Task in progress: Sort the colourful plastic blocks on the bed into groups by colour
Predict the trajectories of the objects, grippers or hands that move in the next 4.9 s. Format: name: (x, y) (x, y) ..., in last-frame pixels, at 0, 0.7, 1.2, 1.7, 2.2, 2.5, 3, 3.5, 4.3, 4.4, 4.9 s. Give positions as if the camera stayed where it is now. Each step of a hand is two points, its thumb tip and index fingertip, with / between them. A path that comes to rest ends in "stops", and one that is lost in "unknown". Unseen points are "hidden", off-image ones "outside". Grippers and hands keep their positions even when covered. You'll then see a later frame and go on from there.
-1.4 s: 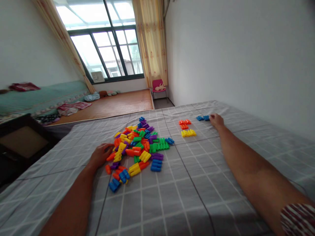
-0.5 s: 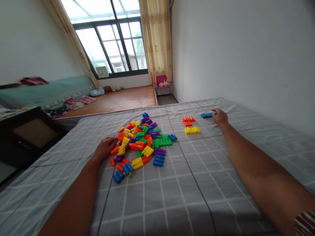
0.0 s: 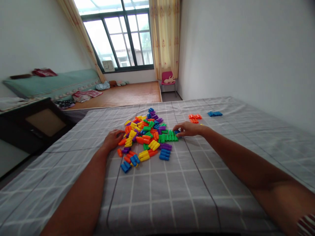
blue plastic block: (177, 132) (216, 120) (216, 121) (215, 109) (213, 111) stops
green plastic block: (173, 138) (173, 138) (173, 138) (173, 138) (173, 138) (173, 138) (173, 138) (173, 137) (160, 139) (161, 139) (165, 138)
right hand: (178, 137)/(175, 133) (216, 118)/(217, 117) (216, 121)/(216, 120) (213, 111)/(217, 110) unknown

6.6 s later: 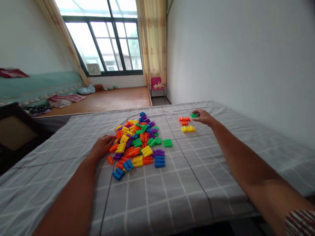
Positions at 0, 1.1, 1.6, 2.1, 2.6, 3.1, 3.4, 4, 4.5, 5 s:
green plastic block: (194, 116) (209, 125) stops
blue plastic block: hidden hidden hidden (139, 136) (188, 107) (198, 112) (203, 115) stops
right hand: (192, 121)/(191, 116) (200, 119)/(202, 118) (148, 135)/(144, 134) (140, 143)/(137, 140) (187, 106)/(189, 106) unknown

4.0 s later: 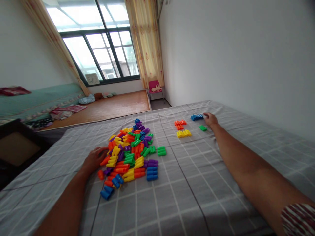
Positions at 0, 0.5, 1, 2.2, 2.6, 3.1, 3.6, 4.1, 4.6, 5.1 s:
green plastic block: (162, 151) (162, 151) (161, 151) (204, 127) (203, 127) (203, 126) (203, 127) stops
orange plastic block: hidden hidden hidden hidden hidden hidden hidden hidden (128, 140) (140, 124)
right hand: (206, 118)/(203, 114) (202, 116)/(201, 112) (163, 155)/(159, 149) (204, 128)/(203, 124) (203, 132)/(200, 127) (201, 130)/(201, 125) (189, 122)/(185, 119) (174, 125)/(170, 123) (131, 142)/(131, 137) (143, 127)/(143, 123)

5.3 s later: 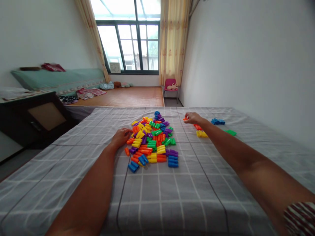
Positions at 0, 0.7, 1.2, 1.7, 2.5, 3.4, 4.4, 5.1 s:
orange plastic block: (186, 119) (190, 122) stops
orange plastic block: hidden hidden hidden hidden hidden (178, 135) (204, 121) (203, 122)
right hand: (184, 122)/(185, 118) (190, 126)/(187, 120) (162, 125)/(159, 123) (156, 122)/(155, 122) unknown

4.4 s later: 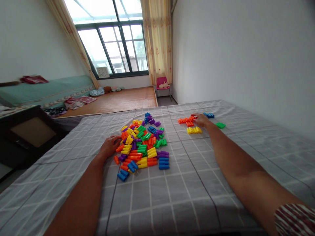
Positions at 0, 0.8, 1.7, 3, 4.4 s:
orange plastic block: hidden hidden (164, 134) (188, 118) (185, 121)
left hand: (120, 141)/(122, 140) (121, 141)/(123, 140) (121, 141)/(124, 140) (119, 141)/(123, 139) (113, 140)/(116, 136)
right hand: (195, 120)/(191, 116) (190, 117)/(187, 113) (165, 132)/(171, 137) (188, 121)/(186, 117) (146, 154)/(142, 152)

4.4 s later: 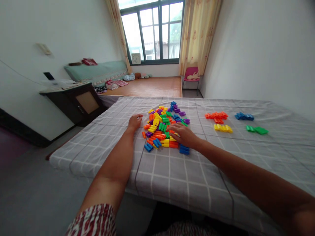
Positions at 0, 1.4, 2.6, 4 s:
orange plastic block: hidden (181, 118) (200, 123) (213, 116)
left hand: (141, 118)/(144, 116) (162, 116)/(165, 113) (143, 117)/(145, 115) (146, 119)/(148, 117)
right hand: (170, 135)/(166, 132) (177, 123)/(174, 117) (202, 128)/(197, 123) (172, 124)/(168, 122)

